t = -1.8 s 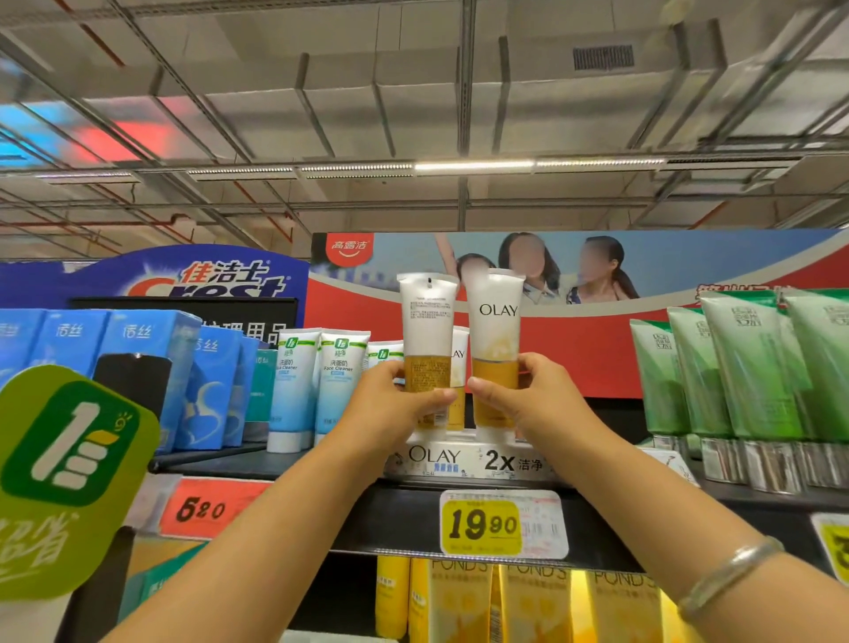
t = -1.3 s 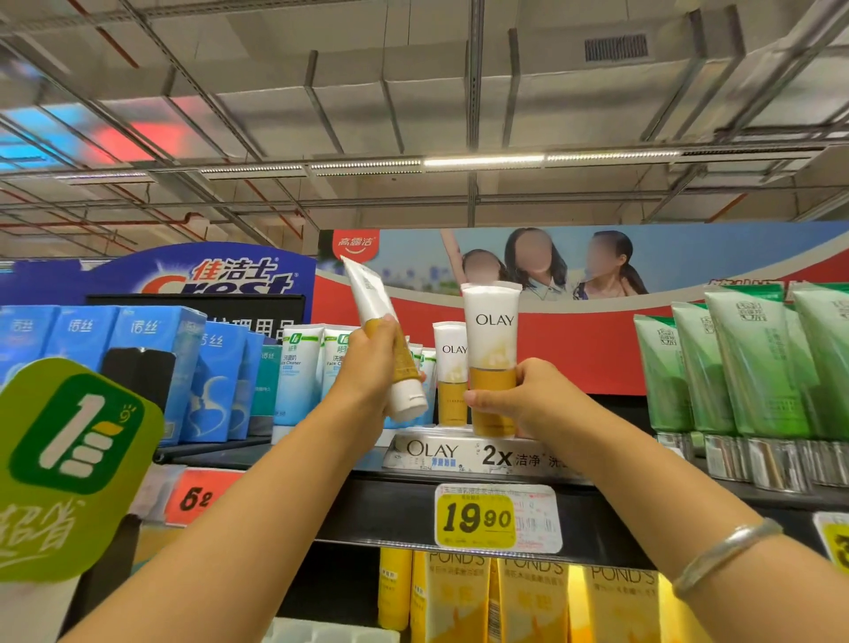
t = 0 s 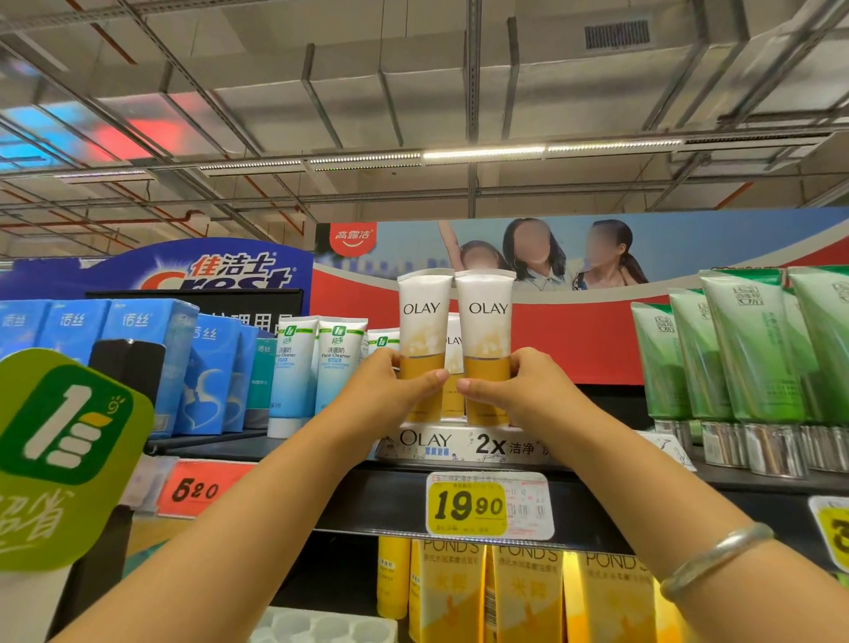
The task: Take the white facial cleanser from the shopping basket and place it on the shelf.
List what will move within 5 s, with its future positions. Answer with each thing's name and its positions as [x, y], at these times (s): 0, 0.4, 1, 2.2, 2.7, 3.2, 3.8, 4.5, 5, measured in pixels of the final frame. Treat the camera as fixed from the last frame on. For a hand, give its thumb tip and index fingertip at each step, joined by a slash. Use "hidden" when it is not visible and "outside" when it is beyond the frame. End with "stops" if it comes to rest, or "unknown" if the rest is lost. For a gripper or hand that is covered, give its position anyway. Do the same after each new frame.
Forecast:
left hand: [446, 361]/[426, 354] [453, 372]/[426, 365] [422, 346]/[413, 343] unknown
right hand: [449, 378]/[472, 368] [449, 385]/[468, 381] [534, 364]/[536, 371] unknown

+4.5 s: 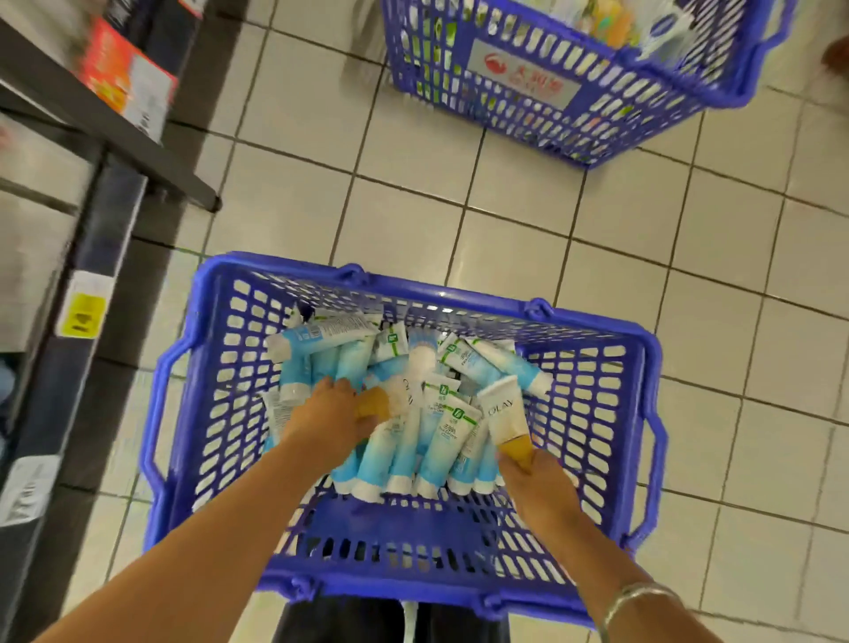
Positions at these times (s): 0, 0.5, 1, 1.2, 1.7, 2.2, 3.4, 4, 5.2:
white and gold Olay cleanser tube: [377, 402] outside hidden hidden hidden hidden hidden hidden hidden
white and gold Olay cleanser tube: [508, 427] [336, 489] hidden hidden hidden hidden hidden hidden hidden
left hand: [371, 411]/[346, 394] outside/[33, 595] unknown
right hand: [497, 453]/[507, 474] [322, 485]/[307, 528] unknown

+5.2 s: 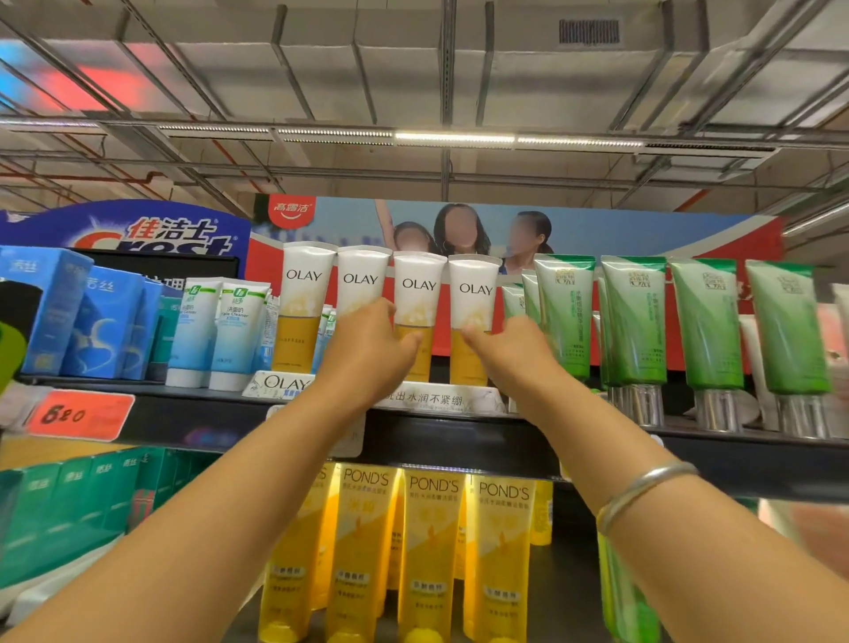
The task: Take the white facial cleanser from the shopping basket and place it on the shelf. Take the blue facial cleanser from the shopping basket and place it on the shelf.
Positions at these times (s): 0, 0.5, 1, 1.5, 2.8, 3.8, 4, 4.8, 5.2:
left hand: [417, 322]/[397, 307] [503, 634]/outside unknown
right hand: [460, 323]/[476, 337] [609, 637]/outside unknown

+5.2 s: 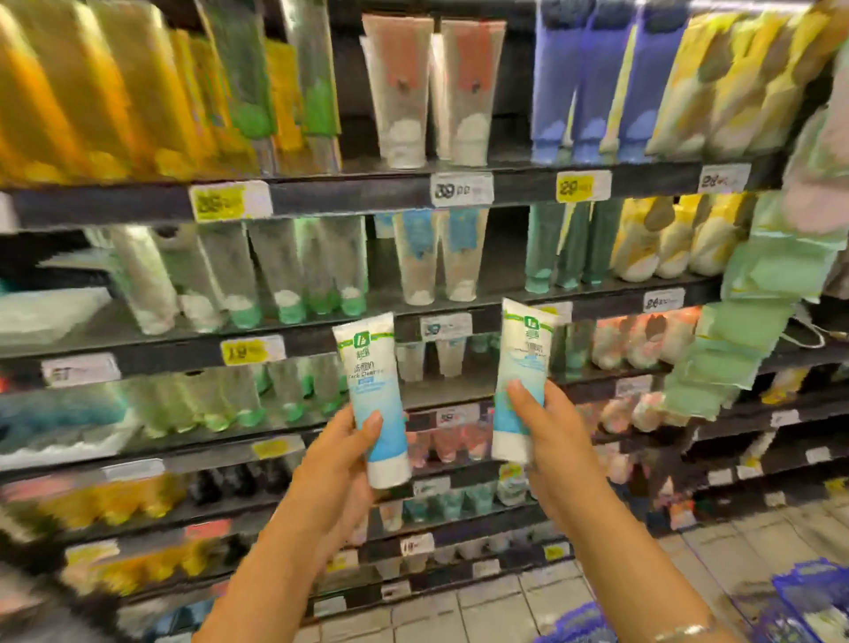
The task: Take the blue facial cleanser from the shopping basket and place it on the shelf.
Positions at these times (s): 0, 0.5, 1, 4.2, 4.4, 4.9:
blue and white cleanser tube: [375, 400] outside outside outside stops
blue and white cleanser tube: [521, 381] [146, 290] outside outside outside outside
left hand: [380, 425]/[393, 403] outside outside outside outside outside
right hand: [505, 380]/[501, 378] outside outside outside outside outside

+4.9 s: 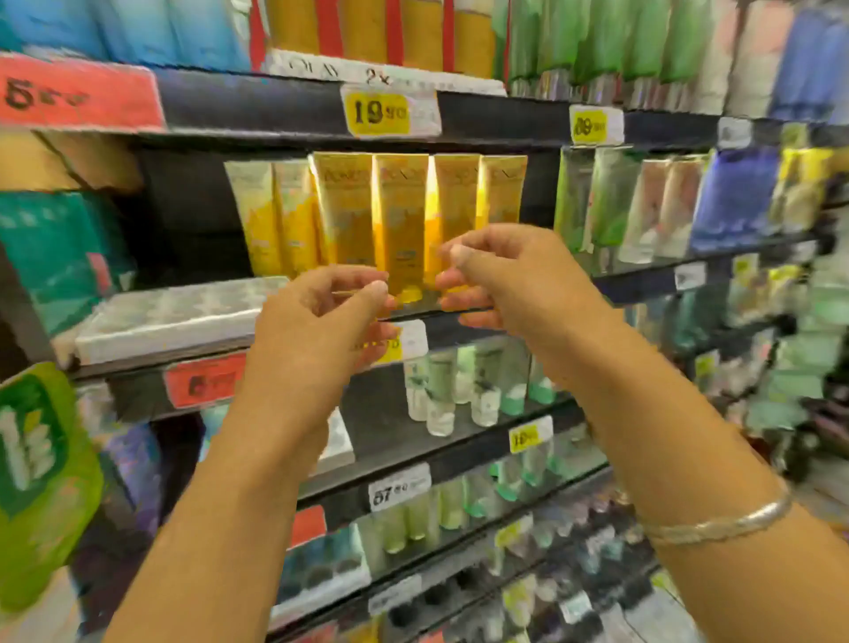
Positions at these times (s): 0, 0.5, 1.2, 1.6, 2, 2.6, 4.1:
left hand: [382, 279]/[390, 277] [649, 568]/[660, 568] outside [814, 636]/[820, 635] outside outside outside
right hand: [446, 248]/[436, 259] [760, 592]/[767, 605] outside outside outside outside outside

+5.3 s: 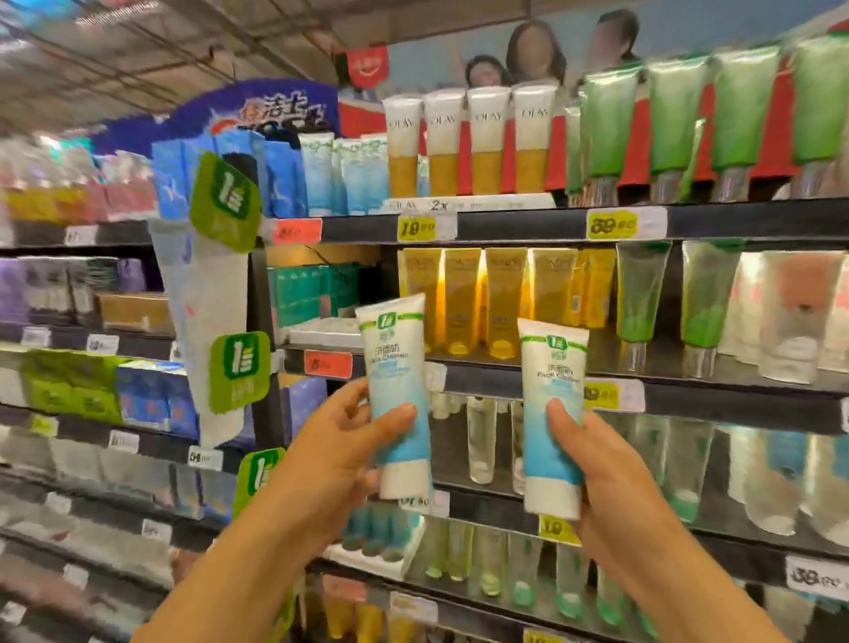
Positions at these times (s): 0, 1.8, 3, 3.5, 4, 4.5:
blue and white cleanser tube: [398, 395] [340, 176] [343, 176] [330, 171] [274, 184] hidden
blue and white cleanser tube: [553, 418] [371, 173] [372, 169] [356, 171] [296, 182] hidden
left hand: [412, 424]/[411, 386] [351, 182]/[332, 175] [356, 198]/[336, 189] [326, 159]/[323, 157] [326, 248]/[321, 253] [426, 507]/[429, 514]
right hand: [553, 416]/[525, 406] [363, 178]/[386, 167] [368, 193]/[400, 171] [362, 177]/[373, 166] [345, 245]/[335, 252] [486, 555]/[471, 561]

